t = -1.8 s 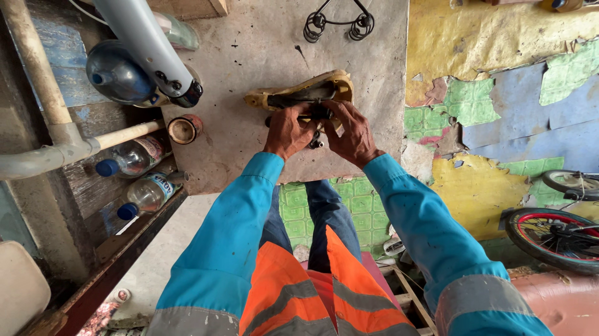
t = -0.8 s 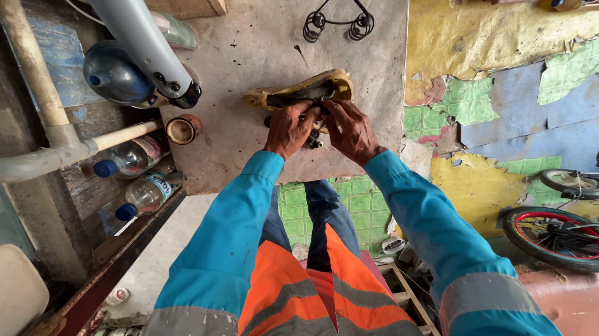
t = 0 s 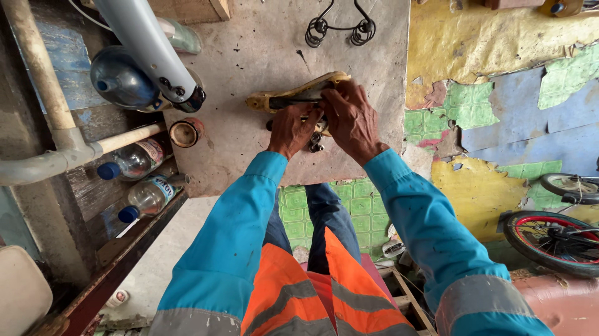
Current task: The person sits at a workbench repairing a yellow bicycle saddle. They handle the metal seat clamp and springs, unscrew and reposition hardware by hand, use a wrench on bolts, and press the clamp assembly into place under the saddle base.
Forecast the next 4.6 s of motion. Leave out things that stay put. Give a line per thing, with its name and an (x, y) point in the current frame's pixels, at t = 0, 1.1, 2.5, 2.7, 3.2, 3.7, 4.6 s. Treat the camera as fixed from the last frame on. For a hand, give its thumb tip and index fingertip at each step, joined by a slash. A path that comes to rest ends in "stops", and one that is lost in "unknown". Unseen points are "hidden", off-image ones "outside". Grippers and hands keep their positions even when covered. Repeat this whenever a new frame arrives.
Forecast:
small metal nut: (316, 138) (316, 138) (316, 138) (316, 138) (316, 138) (319, 139) (341, 110)
left hand: (329, 104)/(326, 104) (327, 103)/(324, 115) (324, 110)/(320, 108) (322, 111)/(318, 112) (326, 112)/(319, 111) (330, 113)/(322, 110) (321, 115)/(316, 115)
right hand: (326, 104)/(326, 95) (353, 112)/(355, 86) (322, 111)/(326, 95) (322, 112)/(327, 96) (338, 140)/(333, 133) (328, 147)/(309, 123) (340, 105)/(340, 99)

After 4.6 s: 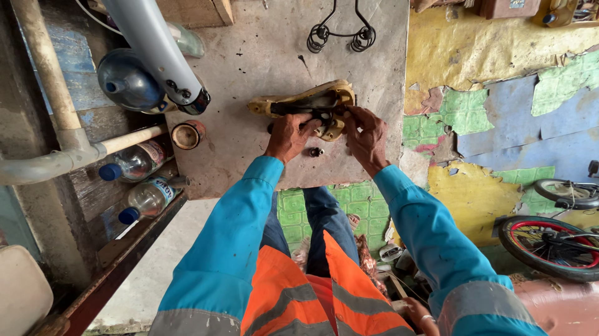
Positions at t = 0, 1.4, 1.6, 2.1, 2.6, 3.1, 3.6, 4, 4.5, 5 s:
yellow bicycle saddle: (312, 103) (308, 107) (308, 106) (307, 102) (303, 101) (302, 105) (299, 102) (295, 103) (294, 102) (291, 106)
black metal seat clamp: (323, 116) (319, 121) (319, 119) (319, 115) (315, 115) (315, 117) (312, 115) (305, 116) (302, 115) (299, 117)
left hand: (325, 118)/(320, 119) (322, 122)/(317, 120) (323, 119)/(317, 120) (319, 118)/(318, 117) (319, 116)/(316, 117) (318, 117)/(315, 114) (316, 115)/(311, 111) (313, 115)/(306, 109) (308, 116)/(303, 114) (306, 119)/(303, 116)
right hand: (343, 108)/(343, 103) (328, 121)/(323, 112) (330, 119)/(324, 109) (334, 113)/(329, 101) (327, 114)/(320, 102) (322, 112)/(316, 102) (325, 105)/(332, 95) (311, 105)/(327, 96) (311, 111)/(326, 103) (308, 121)/(311, 103)

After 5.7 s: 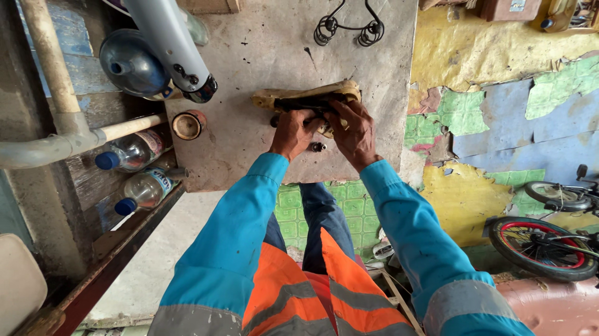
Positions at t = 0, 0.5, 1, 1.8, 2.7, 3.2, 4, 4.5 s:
yellow bicycle saddle: (314, 100) (315, 99) (322, 99) (329, 117) (315, 123) (303, 112) (293, 87) (293, 84)
black metal seat clamp: (321, 112) (321, 112) (328, 112) (333, 123) (319, 125) (308, 107) (298, 81) (298, 78)
left hand: (332, 114)/(328, 112) (332, 113)/(327, 109) (342, 111)/(337, 103) (329, 136)/(330, 107) (319, 135)/(319, 114) (310, 118)/(308, 96) (299, 99)/(298, 73) (300, 97)/(297, 70)
right hand: (328, 111)/(331, 96) (328, 107)/(333, 96) (325, 96)/(329, 88) (334, 115)/(336, 104) (336, 135)/(324, 114) (320, 118)/(314, 103) (308, 84)/(304, 73) (309, 78)/(305, 68)

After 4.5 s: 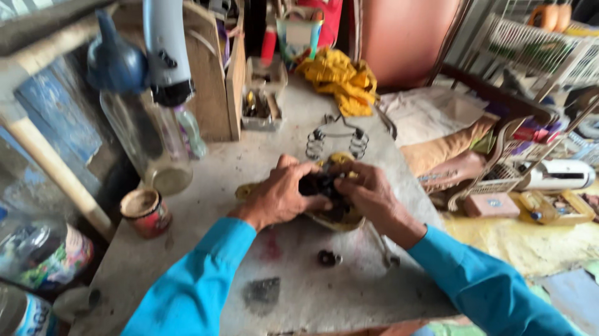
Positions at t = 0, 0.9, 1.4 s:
left hand: (328, 209)/(318, 171) (318, 178)/(316, 175) (318, 183)/(318, 175)

